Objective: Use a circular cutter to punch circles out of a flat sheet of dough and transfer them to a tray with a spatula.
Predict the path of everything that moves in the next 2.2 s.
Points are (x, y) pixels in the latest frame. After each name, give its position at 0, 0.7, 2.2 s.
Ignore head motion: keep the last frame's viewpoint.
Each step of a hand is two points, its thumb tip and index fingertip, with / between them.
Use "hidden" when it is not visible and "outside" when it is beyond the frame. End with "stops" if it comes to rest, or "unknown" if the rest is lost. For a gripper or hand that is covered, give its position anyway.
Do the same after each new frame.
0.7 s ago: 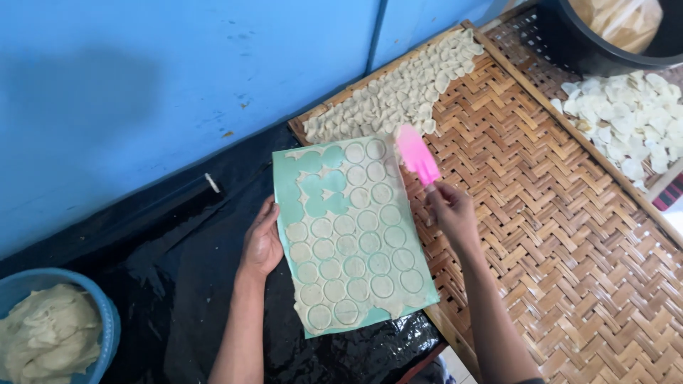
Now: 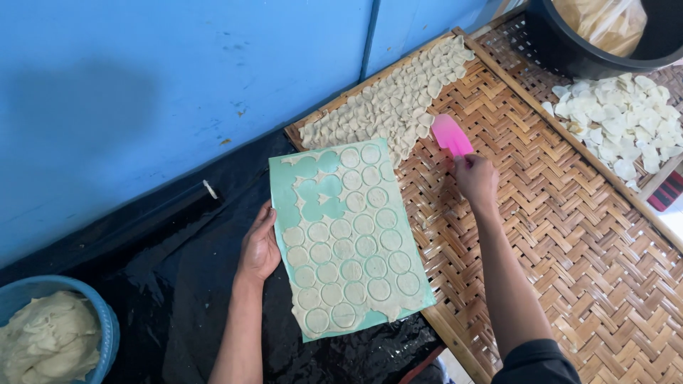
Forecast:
pink spatula: (454, 138) (383, 176) (392, 163)
dough circle: (350, 157) (350, 157) (379, 144)
right hand: (458, 156)/(460, 160) (399, 205)/(405, 197) (408, 195)/(403, 194)

